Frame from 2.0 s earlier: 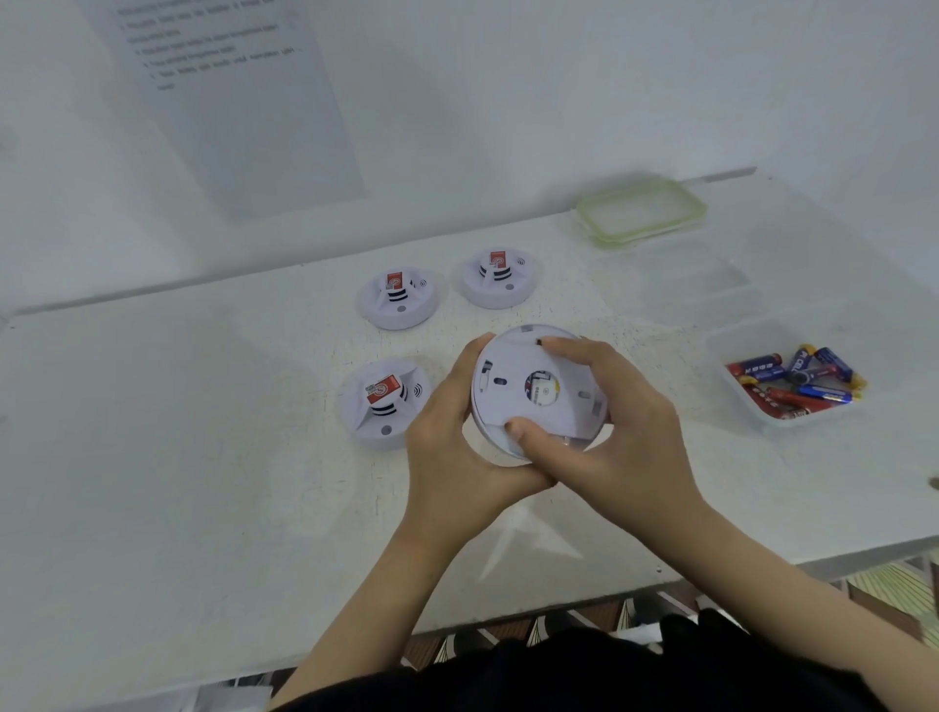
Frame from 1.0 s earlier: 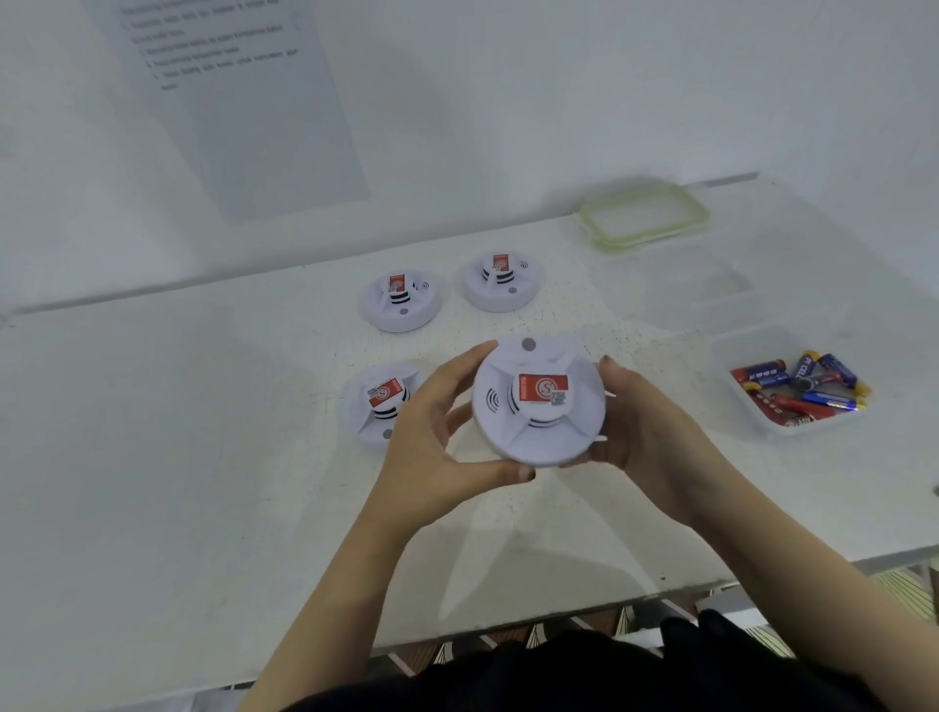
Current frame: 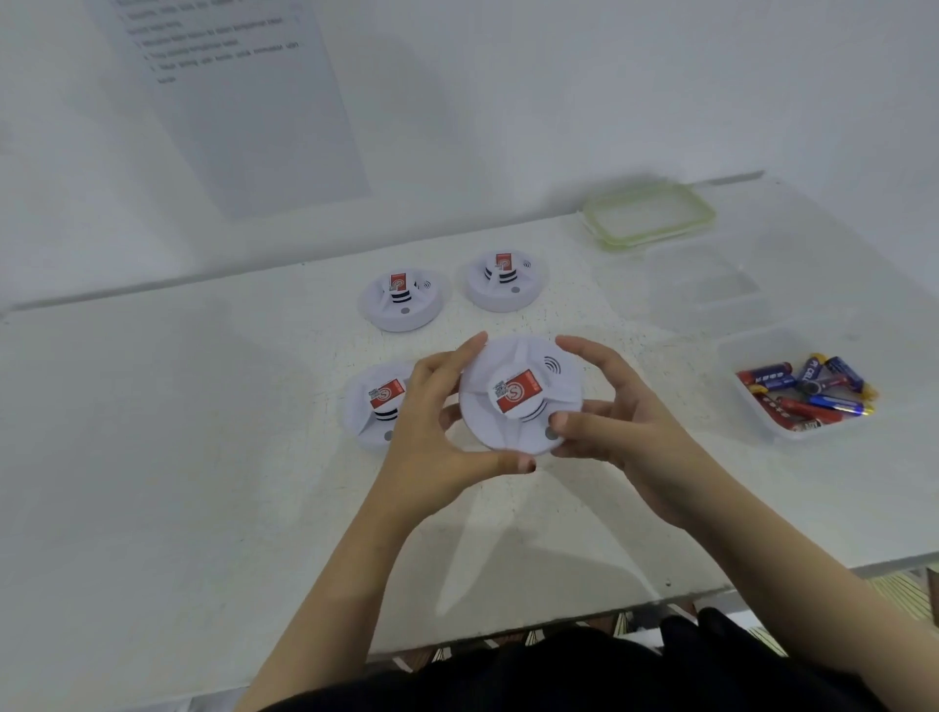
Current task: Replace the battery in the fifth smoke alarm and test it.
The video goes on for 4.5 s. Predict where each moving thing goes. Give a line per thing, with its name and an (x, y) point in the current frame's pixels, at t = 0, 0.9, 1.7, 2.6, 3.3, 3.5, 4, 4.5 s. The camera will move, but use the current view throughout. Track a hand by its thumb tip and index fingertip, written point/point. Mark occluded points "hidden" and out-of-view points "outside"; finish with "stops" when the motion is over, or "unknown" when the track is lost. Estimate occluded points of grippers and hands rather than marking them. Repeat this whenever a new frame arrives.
white round smoke alarm: (521, 393) (524, 402) (516, 405) (505, 434) (495, 474) stops
left hand: (545, 470)/(488, 337) (522, 466)/(486, 359) (516, 464)/(482, 358) (530, 502)/(472, 379) (518, 532)/(465, 416) stops
right hand: (544, 426)/(553, 345) (544, 454)/(539, 349) (536, 457)/(531, 354) (545, 439)/(532, 374) (532, 480)/(516, 410) stops

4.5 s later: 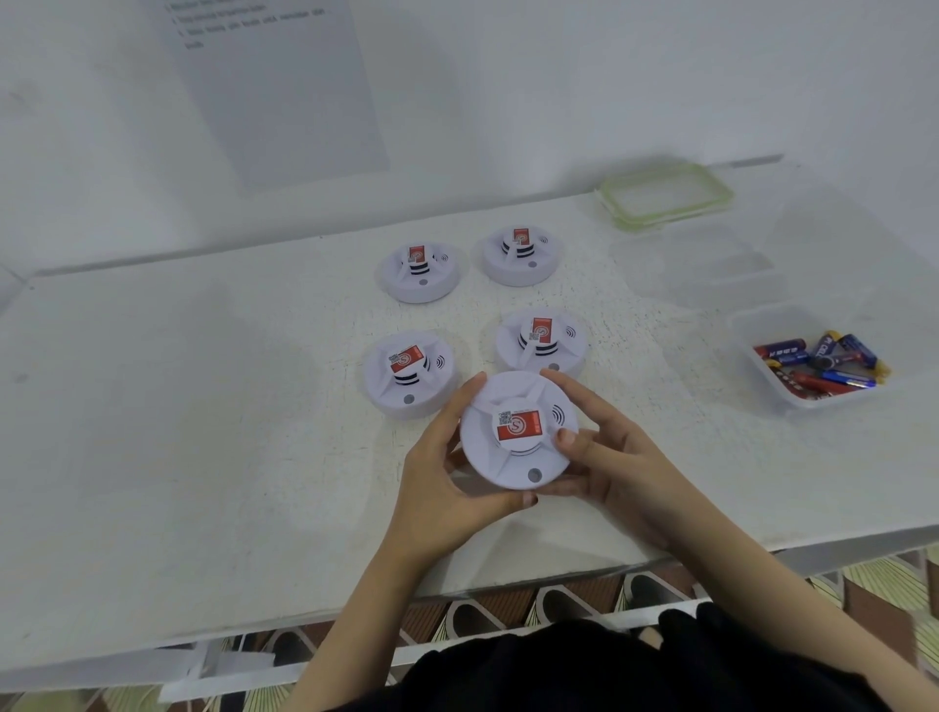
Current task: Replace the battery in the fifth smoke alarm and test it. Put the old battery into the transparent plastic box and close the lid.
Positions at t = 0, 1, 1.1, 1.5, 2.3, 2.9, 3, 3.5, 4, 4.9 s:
white round smoke alarm: (519, 430) (516, 428) (517, 428) (494, 412) (339, 287) (327, 292) stops
left hand: (533, 492)/(485, 382) (530, 491)/(483, 378) (530, 490)/(481, 380) (509, 474)/(459, 371) (303, 376)/(284, 350) (302, 375)/(295, 365) (301, 376)/(291, 361) (356, 343)/(350, 316) (647, 232)/(651, 213) (623, 225)/(624, 202)
right hand: (552, 438)/(537, 376) (541, 438)/(528, 378) (539, 436)/(529, 377) (509, 480)/(508, 351) (338, 315)/(336, 251) (323, 320)/(332, 254) (320, 316)/(333, 251) (472, 258)/(465, 241) (778, 189)/(772, 192) (752, 208)/(731, 189)

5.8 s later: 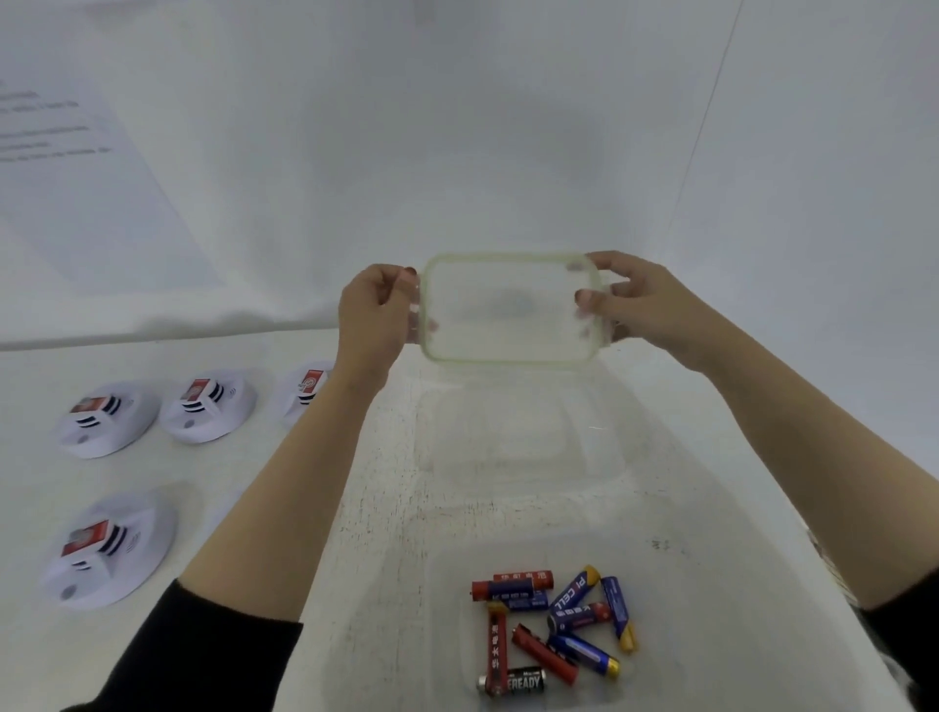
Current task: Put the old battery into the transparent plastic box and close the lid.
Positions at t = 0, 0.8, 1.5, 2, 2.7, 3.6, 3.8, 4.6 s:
clear lid with green rim: (511, 308) (525, 429) (526, 418) (526, 418) (500, 425) (492, 414) (504, 408) (499, 398)
empty transparent plastic box: (519, 432) (519, 432) (526, 431) (527, 430) (500, 434) (493, 425) (505, 419) (500, 413)
left hand: (403, 273)/(417, 284) (445, 424)/(431, 419) (517, 475)/(508, 381) (514, 464)/(503, 392) (491, 475)/(493, 394) (477, 495)/(496, 383) (405, 445)/(496, 391) (491, 447)/(488, 396)
right hand: (575, 291)/(565, 270) (585, 399)/(585, 384) (554, 455)/(539, 375) (552, 466)/(538, 384) (551, 489)/(517, 405) (534, 444)/(512, 385) (547, 446)/(512, 390) (524, 431)/(530, 392)

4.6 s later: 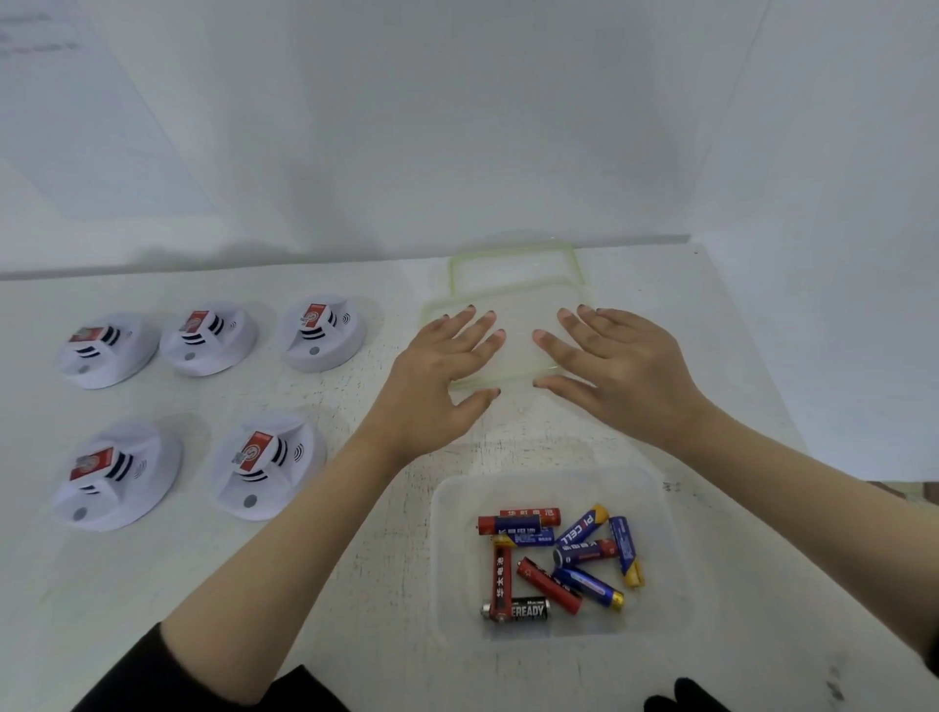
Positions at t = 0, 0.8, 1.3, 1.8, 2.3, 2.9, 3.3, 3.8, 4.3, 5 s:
clear lid with green rim: (511, 335) (523, 339) (525, 340) (531, 352) (536, 359) stops
clear lid with green rim: (515, 272) (515, 272) (515, 272) (515, 272) (515, 267) (524, 179) (544, 400) (566, 575) (567, 589) (572, 586)
empty transparent plastic box: (511, 352) (523, 353) (524, 355) (530, 365) (533, 375) stops
left hand: (500, 384)/(499, 332) (547, 425)/(525, 310) (533, 381)/(517, 318) (444, 336)/(437, 330) (448, 283)/(439, 278) (423, 249)/(423, 205) (383, 389)/(405, 357) (435, 568)/(440, 491) (444, 628)/(446, 510) (547, 624)/(544, 532)
right hand: (536, 369)/(544, 329) (553, 400)/(535, 342) (570, 392)/(540, 340) (597, 331)/(583, 293) (585, 262)/(594, 265) (643, 162)/(621, 174) (682, 382)/(656, 366) (677, 518)/(665, 479) (657, 539)/(655, 480) (596, 632)/(576, 520)

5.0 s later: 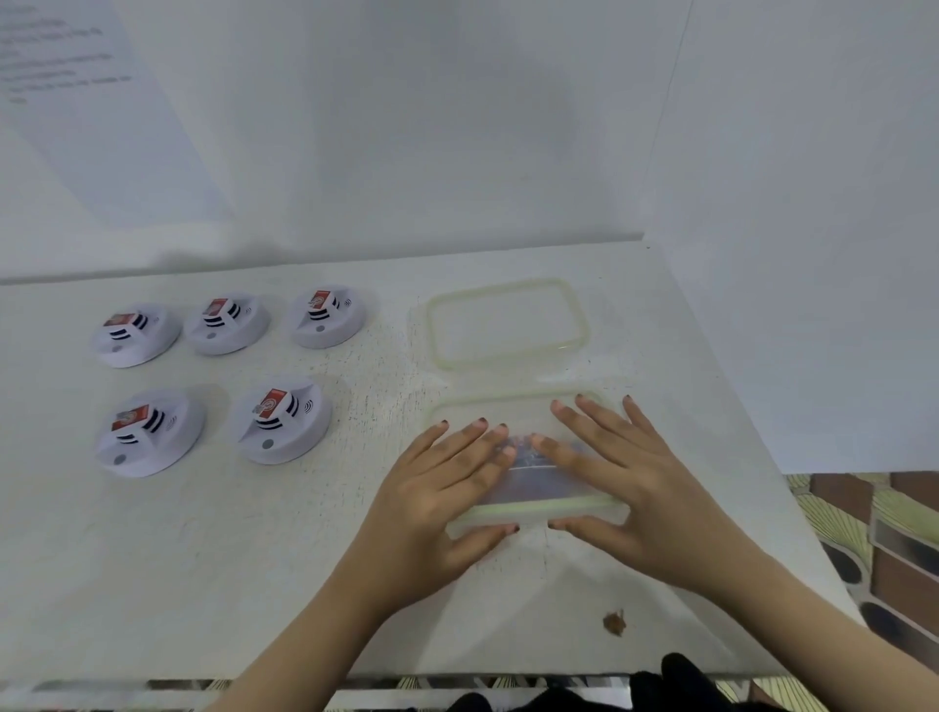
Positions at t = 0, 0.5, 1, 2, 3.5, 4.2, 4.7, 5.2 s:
clear lid with green rim: (528, 457) (520, 460) (492, 486) (495, 501) (498, 503) (514, 481) (538, 458) (540, 464)
transparent plastic box with batteries: (528, 470) (517, 470) (495, 492) (495, 504) (498, 509) (510, 492) (536, 473) (536, 476)
left hand: (515, 510)/(512, 439) (420, 488)/(498, 431) (549, 605)/(504, 465) (416, 542)/(467, 463) (504, 625)/(495, 506) (439, 491)/(419, 422) (473, 489)/(458, 448) (419, 317)/(434, 322)
right hand: (551, 505)/(535, 424) (601, 508)/(550, 439) (552, 569)/(538, 494) (538, 569)/(519, 487) (543, 619)/(535, 559) (586, 555)/(633, 494) (650, 443)/(623, 408) (630, 296)/(603, 306)

